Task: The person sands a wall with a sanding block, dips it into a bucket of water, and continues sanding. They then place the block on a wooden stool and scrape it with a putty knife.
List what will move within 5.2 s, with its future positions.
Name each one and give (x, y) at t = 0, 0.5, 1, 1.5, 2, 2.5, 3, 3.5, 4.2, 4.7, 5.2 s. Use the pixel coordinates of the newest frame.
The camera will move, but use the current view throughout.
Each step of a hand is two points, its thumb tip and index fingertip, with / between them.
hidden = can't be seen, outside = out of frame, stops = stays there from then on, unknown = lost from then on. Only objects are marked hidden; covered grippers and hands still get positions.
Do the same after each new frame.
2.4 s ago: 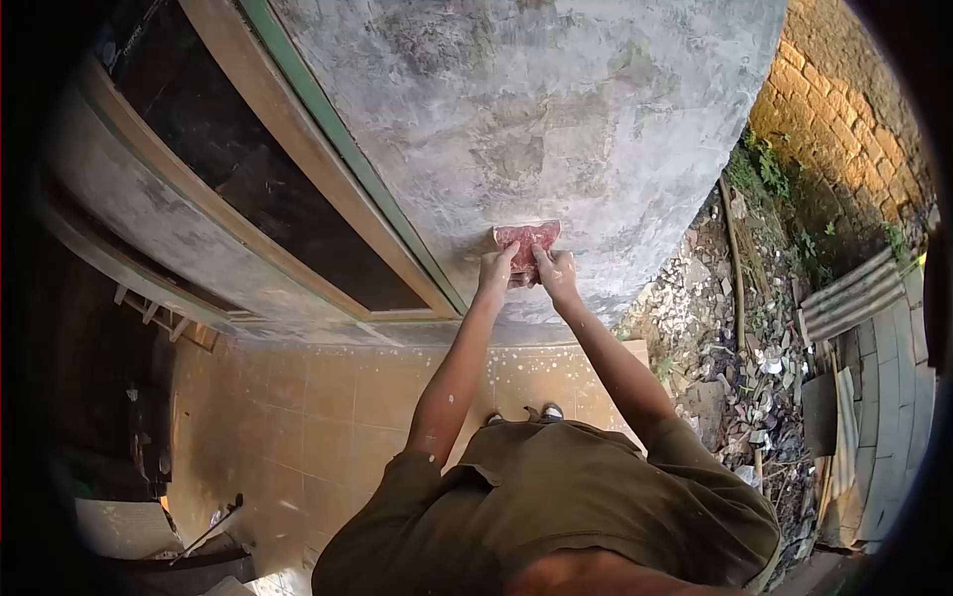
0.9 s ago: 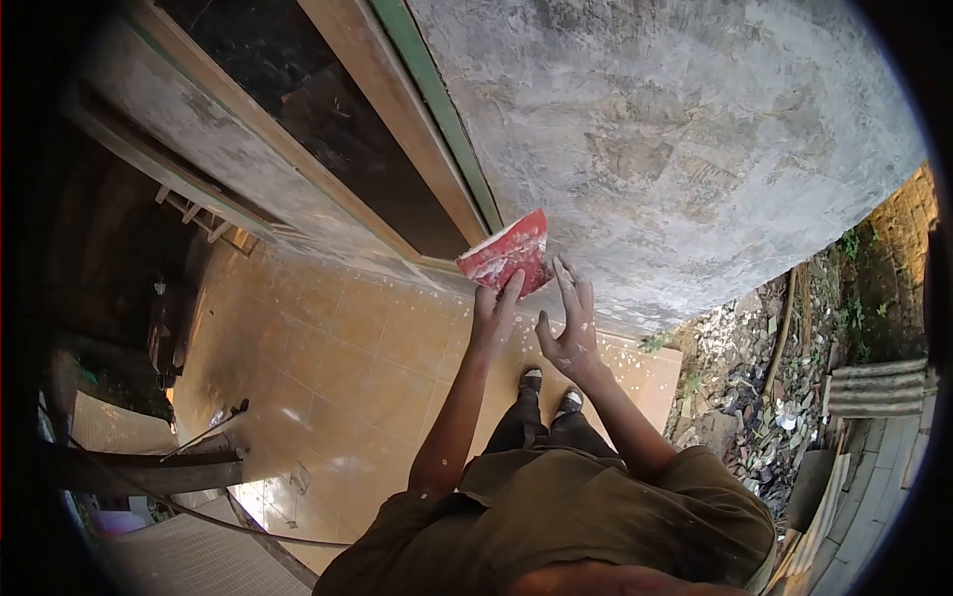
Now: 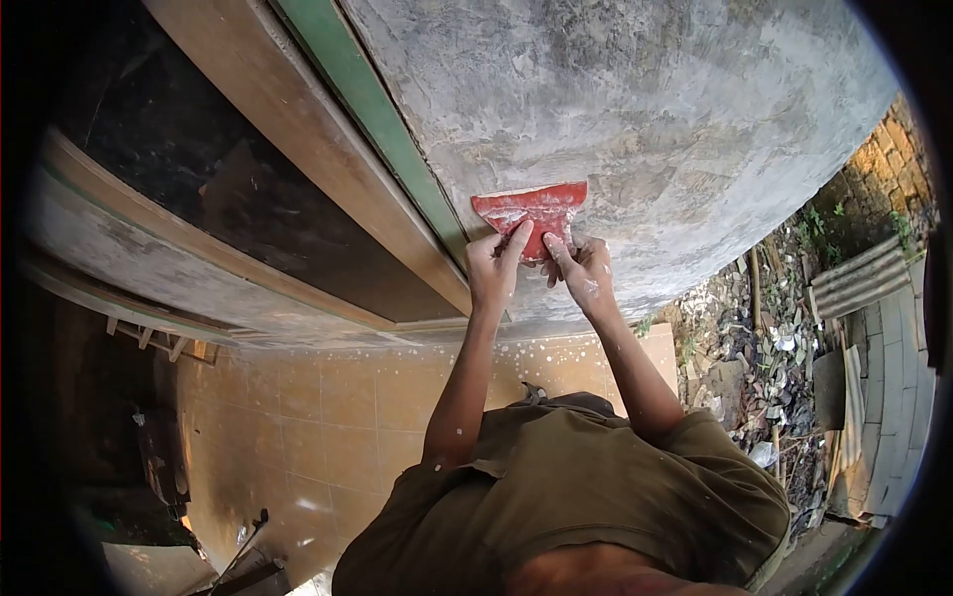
red plastic putty scraper: (532, 215) (533, 265) (528, 219) (533, 243) (534, 211) (519, 345) (441, 452) (322, 449) (233, 442) (196, 400) (162, 389)
left hand: (527, 227)/(525, 236) (530, 270)/(535, 289) (521, 230)/(526, 250) (516, 227)/(533, 237) (521, 207)/(542, 217) (513, 346)/(522, 353) (439, 479)/(447, 478) (308, 476)/(320, 494) (230, 460)/(240, 475) (193, 427)/(201, 438) (168, 416)/(174, 423)
right hand: (546, 238)/(542, 252) (545, 283)/(548, 305) (545, 246)/(540, 274) (557, 225)/(550, 235) (572, 211)/(558, 243) (536, 350)/(530, 365) (456, 470)/(454, 466) (334, 460)/(337, 456) (239, 449)/(244, 446) (199, 403)/(204, 401) (163, 389)/(166, 389)

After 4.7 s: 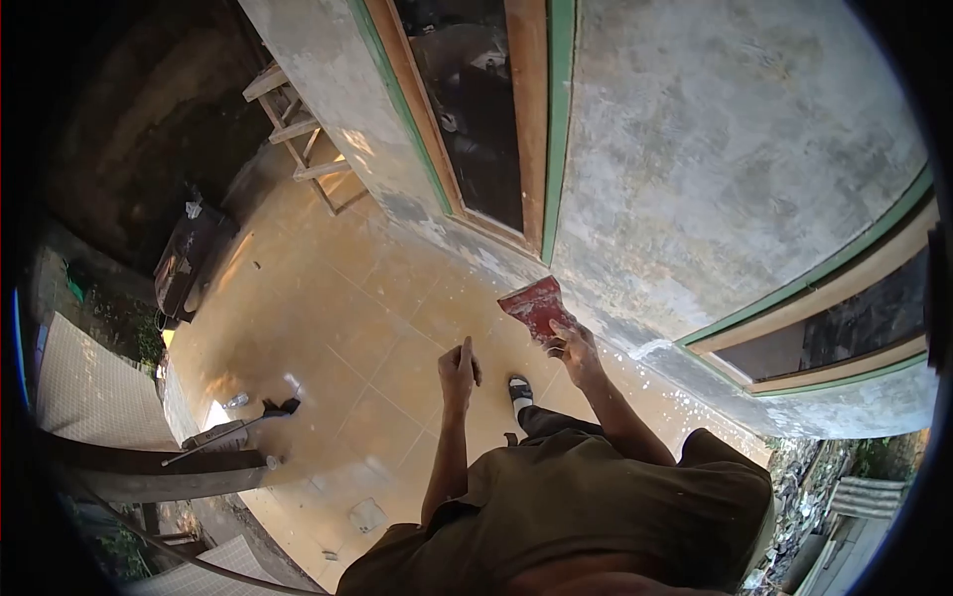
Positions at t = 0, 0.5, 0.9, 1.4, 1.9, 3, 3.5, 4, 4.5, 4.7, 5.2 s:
red plastic putty scraper: (538, 310) (399, 228) (326, 193) (285, 174) (256, 144) (235, 120) (236, 115) (236, 109) (231, 99) (231, 90) (251, 52)
left hand: (468, 339)/(474, 367) (357, 271)/(369, 290) (303, 229)/(311, 244) (268, 204)/(274, 216) (239, 172)/(243, 181) (227, 137)/(226, 144) (232, 128)/(229, 134) (236, 125)/(230, 129) (235, 115)/(230, 119) (247, 113)/(242, 116) (257, 79)/(257, 79)
right hand: (560, 325)/(556, 321) (414, 231)/(414, 235) (335, 193)/(337, 196) (290, 175)/(293, 179) (260, 143)/(263, 147) (236, 120)/(238, 121) (237, 116)/(240, 118) (236, 109)/(240, 111) (230, 101)/(232, 101) (228, 93)/(233, 93) (244, 58)/(247, 58)

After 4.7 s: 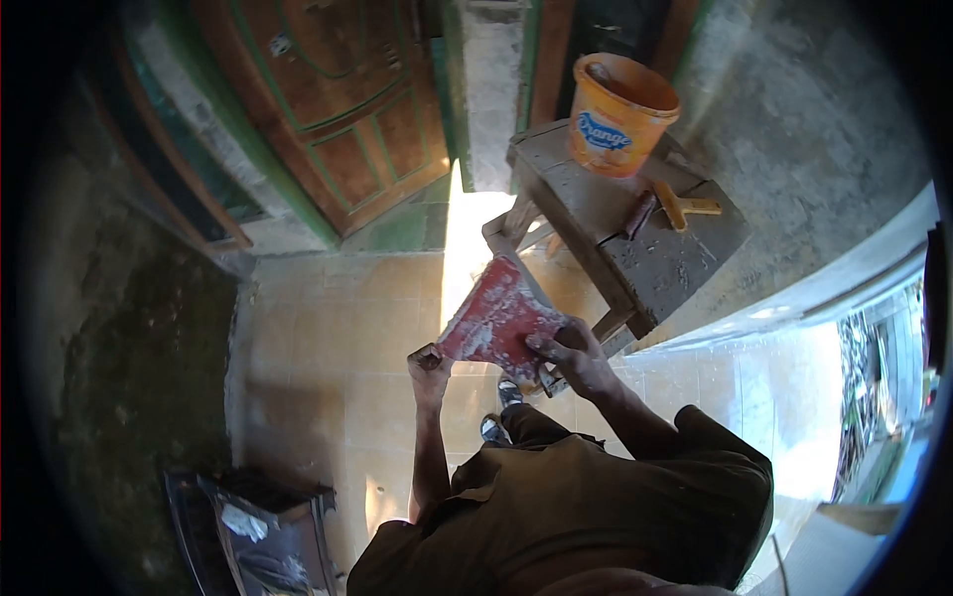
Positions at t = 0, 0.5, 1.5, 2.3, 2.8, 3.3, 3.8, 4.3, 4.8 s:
red plastic putty scraper: (500, 319) (727, 173) (648, 86) hidden hidden hidden (640, 144) (643, 110) (697, 87)
orange plastic bucket: (619, 115) (619, 115) (624, 112) (628, 134) (634, 126) (646, 132) (649, 131) (634, 115) (616, 109)
left hand: (455, 349)/(438, 366) (509, 236)/(503, 234) (614, 143)/(597, 97) (616, 160)/(596, 126) (626, 157)/(613, 109) (636, 165)/(619, 136) (640, 167)/(622, 130) (625, 153)/(606, 98) (618, 125)/(591, 72)
right hand: (533, 341)/(523, 328) (745, 205)/(735, 202) (675, 86)/(670, 73) (651, 132)/(626, 119) (639, 129)/(635, 127) (638, 132)/(637, 132) (649, 138)/(642, 127) (643, 87)/(640, 70) (724, 75)/(716, 69)

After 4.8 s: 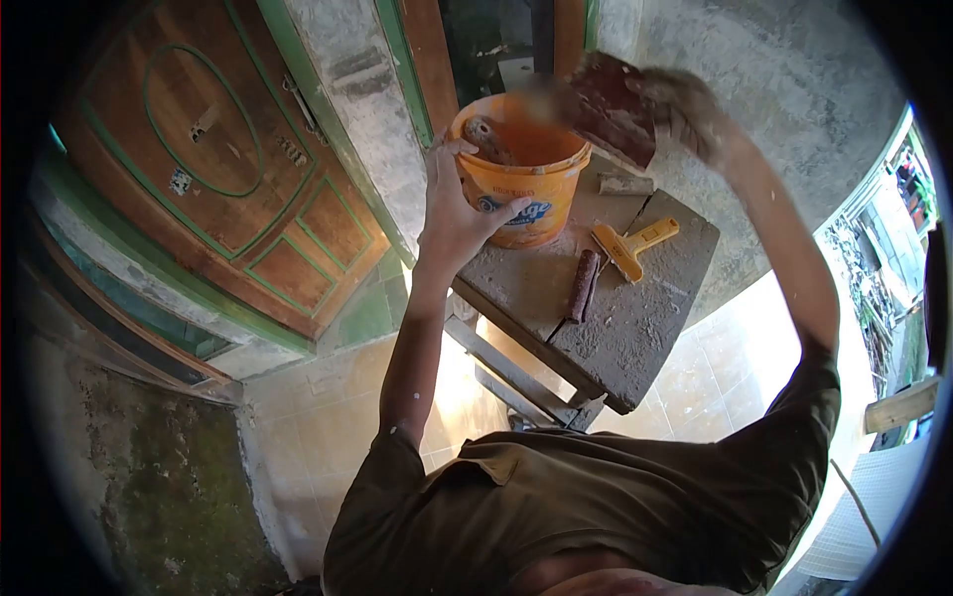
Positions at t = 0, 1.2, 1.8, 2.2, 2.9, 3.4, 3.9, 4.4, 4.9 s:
red plastic putty scraper: (610, 109) (658, 447) (798, 416) (826, 382) (861, 333) (866, 308) (874, 292) (869, 284) (869, 308)
orange plastic bucket: (520, 170) (538, 185) stops
left hand: (524, 201)/(470, 144) (526, 526)/(522, 529) (740, 451)/(730, 462) (775, 414)/(768, 423) (842, 327)/(837, 328) (851, 296)/(847, 310) (865, 283)/(862, 289) (868, 293)/(864, 296) (868, 326)/(865, 329)
right hand: (643, 81)/(629, 72) (686, 454)/(679, 440) (807, 426)/(806, 420) (832, 397)/(830, 391) (866, 344)/(863, 340) (871, 318)/(868, 314) (878, 300)/(875, 296) (873, 291)/(871, 288) (874, 313)/(870, 311)

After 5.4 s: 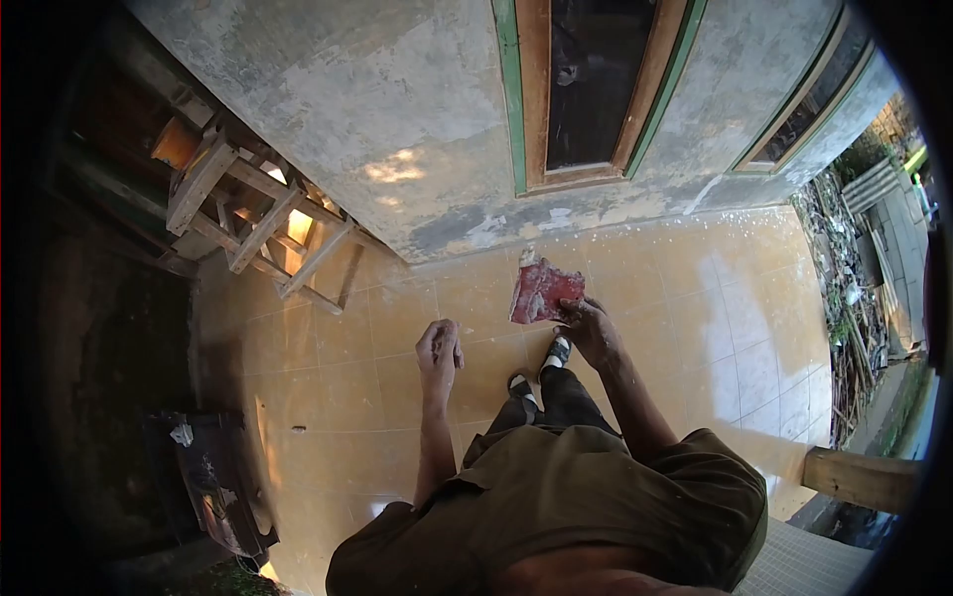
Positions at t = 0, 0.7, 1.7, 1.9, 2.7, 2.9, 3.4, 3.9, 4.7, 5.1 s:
red plastic putty scraper: (543, 292) (601, 268) (763, 246) (764, 223) (761, 150) (756, 140) (737, 135) (721, 128) (745, 133) (751, 111)
left hand: (451, 327)/(457, 330) (495, 316)/(498, 319) (702, 221)/(699, 228) (708, 192)/(704, 200) (709, 128)/(708, 135) (712, 130)/(709, 136) (716, 110)/(701, 105) (711, 88)/(704, 90) (711, 95)/(699, 94) (717, 93)/(703, 89)
right hand: (574, 303)/(565, 295) (627, 282)/(618, 274) (775, 262)/(769, 256) (776, 238)/(771, 233) (769, 160)/(765, 160) (764, 149)/(760, 149) (742, 135)/(738, 138) (723, 125)/(720, 128) (748, 136)/(744, 141) (750, 116)/(747, 118)

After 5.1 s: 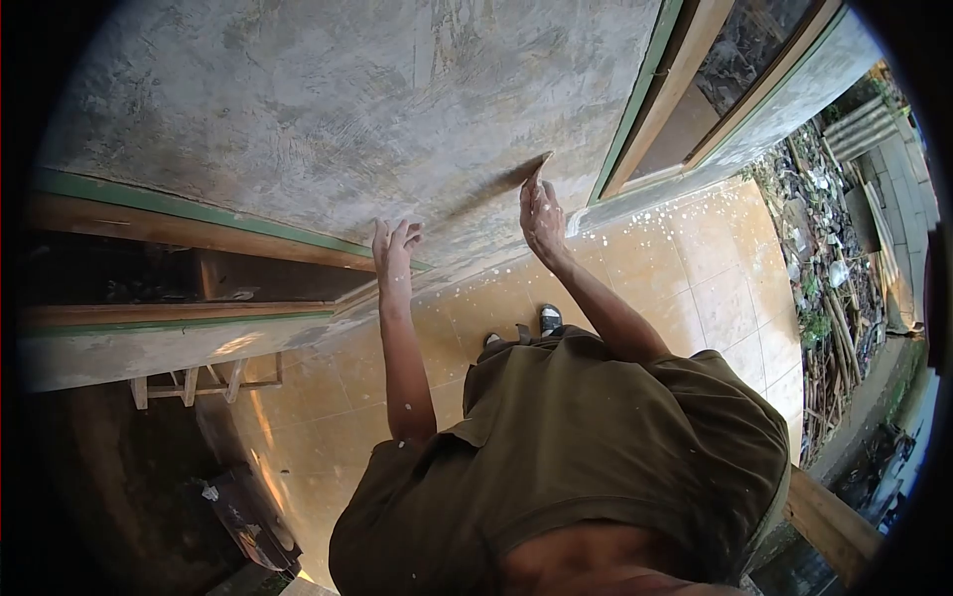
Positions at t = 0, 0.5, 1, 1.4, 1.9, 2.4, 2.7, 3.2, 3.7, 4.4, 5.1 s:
red plastic putty scraper: (536, 173) (541, 178) (562, 171) (547, 189) (501, 213) (509, 192) (528, 225) (482, 227) (447, 223) (476, 222) (463, 218)
left hand: (402, 223)/(392, 211) (403, 223)/(400, 216) (405, 224)/(400, 215) (413, 218)/(405, 211) (391, 232)/(384, 222) (380, 229)/(380, 225) (381, 252)/(367, 231) (336, 231)/(343, 238) (333, 239)/(333, 256) (329, 246)/(337, 241) (332, 248)/(333, 241)
right hand: (526, 191)/(529, 189) (536, 205)/(539, 192) (551, 190)/(556, 178) (541, 208)/(546, 195) (518, 219)/(518, 216) (519, 188)/(525, 185) (533, 232)/(539, 231) (482, 229)/(479, 229) (450, 227)/(447, 222) (477, 223)/(476, 220) (467, 227)/(465, 223)

